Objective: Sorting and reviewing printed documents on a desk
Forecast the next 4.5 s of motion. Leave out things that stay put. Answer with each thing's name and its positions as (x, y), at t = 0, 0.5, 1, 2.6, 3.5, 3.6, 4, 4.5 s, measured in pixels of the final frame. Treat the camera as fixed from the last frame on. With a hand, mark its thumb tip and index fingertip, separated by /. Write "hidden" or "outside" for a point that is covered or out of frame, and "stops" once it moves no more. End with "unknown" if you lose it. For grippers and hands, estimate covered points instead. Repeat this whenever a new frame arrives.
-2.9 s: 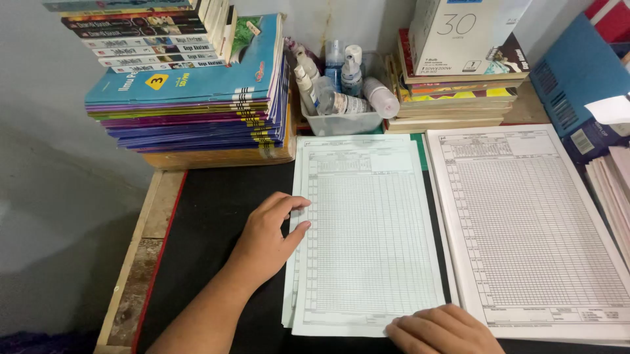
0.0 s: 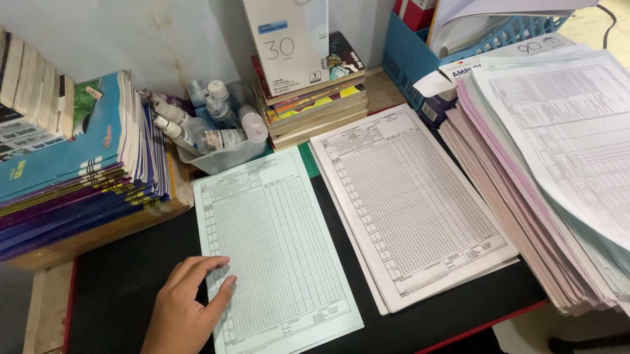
white form with dense tables: hidden hidden (523, 178) (424, 217) (405, 215) (405, 214) (411, 213) (415, 205)
pale green grid form: hidden hidden (512, 194) (266, 261) (268, 257) stops
left hand: (231, 280)/(229, 261) (230, 280)/(228, 262) (228, 280)/(226, 265) (223, 286)/(220, 276) (216, 278)/(205, 251) (214, 277)/(195, 244) (213, 275)/(192, 240) (210, 273)/(190, 240)

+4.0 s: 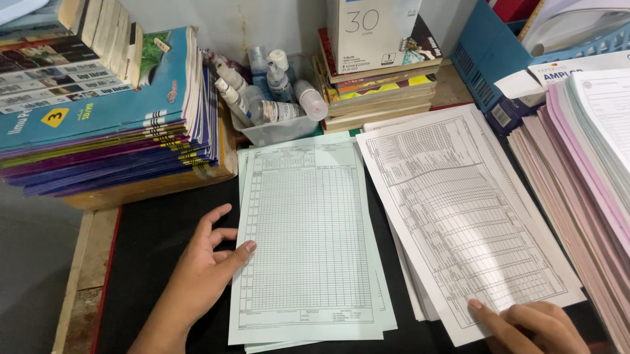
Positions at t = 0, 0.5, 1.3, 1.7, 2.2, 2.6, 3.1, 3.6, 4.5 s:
white form with dense tables: (465, 218) (472, 211) (462, 202) (464, 202) (467, 203) (464, 201) (463, 202) (464, 206) (459, 203)
left hand: (249, 246)/(231, 207) (247, 243)/(230, 207) (249, 242)/(242, 215) (247, 243)/(238, 215) (246, 245)/(234, 222) (245, 248)/(239, 231) (246, 245)/(247, 236) (247, 245)/(242, 229) (247, 249)/(249, 236)
right hand: (486, 322)/(476, 305) (493, 299)/(472, 295) (467, 297)/(454, 290) (468, 290)/(453, 287) (482, 294)/(464, 281) (477, 295)/(458, 281) (469, 297)/(449, 284) (468, 303)/(446, 289) (454, 309)/(444, 287)

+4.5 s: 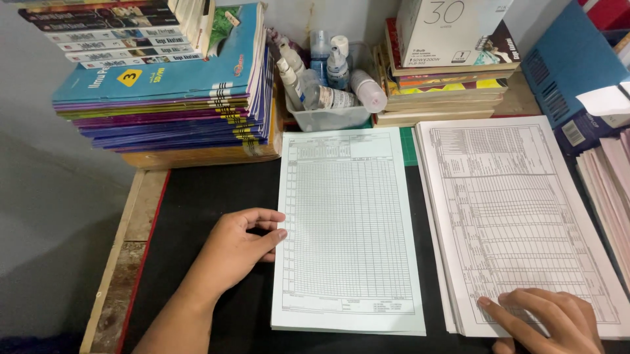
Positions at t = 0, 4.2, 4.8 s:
pale green grid form: (346, 224) (281, 289) (281, 289)
white form with two tables: hidden (403, 245) (371, 244)
left hand: (284, 231)/(287, 219) (301, 258)/(325, 233) (313, 244)/(311, 226)
right hand: (493, 331)/(484, 305) outside/(401, 346) (380, 353)/(372, 349)

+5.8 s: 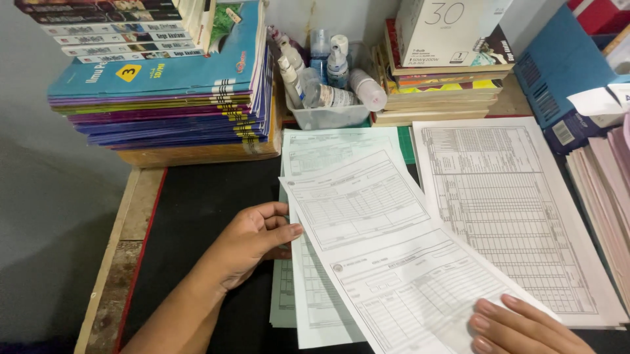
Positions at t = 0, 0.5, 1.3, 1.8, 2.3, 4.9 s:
white form with two tables: (404, 251) (515, 234) (500, 221) (511, 217) (502, 213) (529, 222)
pale green grid form: (330, 270) (338, 231) (342, 235) (346, 234) (341, 224) (322, 273)
white checklist form: hidden hidden outside outside hidden (432, 261)
left hand: (301, 230)/(302, 218) (284, 223)/(290, 200) (290, 220)/(293, 201) (291, 221)/(294, 203) (284, 215)/(283, 196) (331, 258)/(334, 234)
right hand: outside/(472, 333) (585, 348)/(577, 320) (562, 300)/(518, 286) (557, 308)/(532, 284) (560, 316)/(527, 297) outside

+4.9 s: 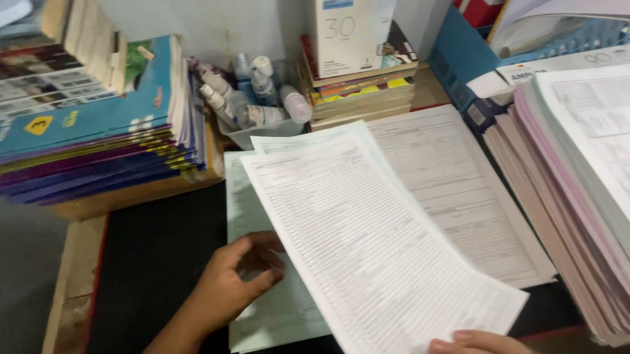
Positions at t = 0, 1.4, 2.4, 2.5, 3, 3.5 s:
white checklist form: (369, 251) hidden (449, 195) stops
pale green grid form: (340, 138) (299, 243) (311, 232) stops
left hand: (282, 268)/(283, 244) (253, 227)/(253, 212) (249, 228)/(239, 209) (250, 228)/(238, 210) (318, 341)/(322, 262) outside/(320, 269)

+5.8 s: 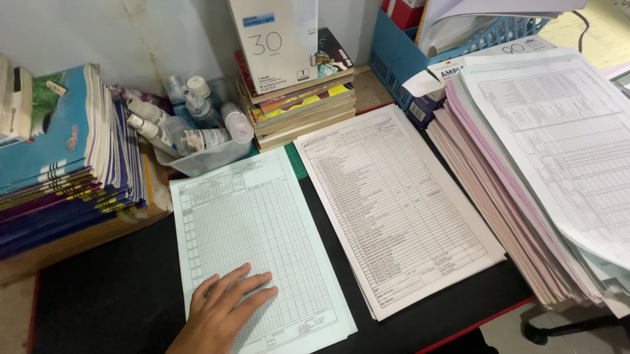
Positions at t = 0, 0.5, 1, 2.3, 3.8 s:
white form with dense tables: hidden hidden (432, 181) (402, 210) (399, 209)
left hand: outside/(277, 291) outside/(276, 290) (273, 350)/(267, 289) (334, 265)/(315, 216) (346, 218)/(319, 179)

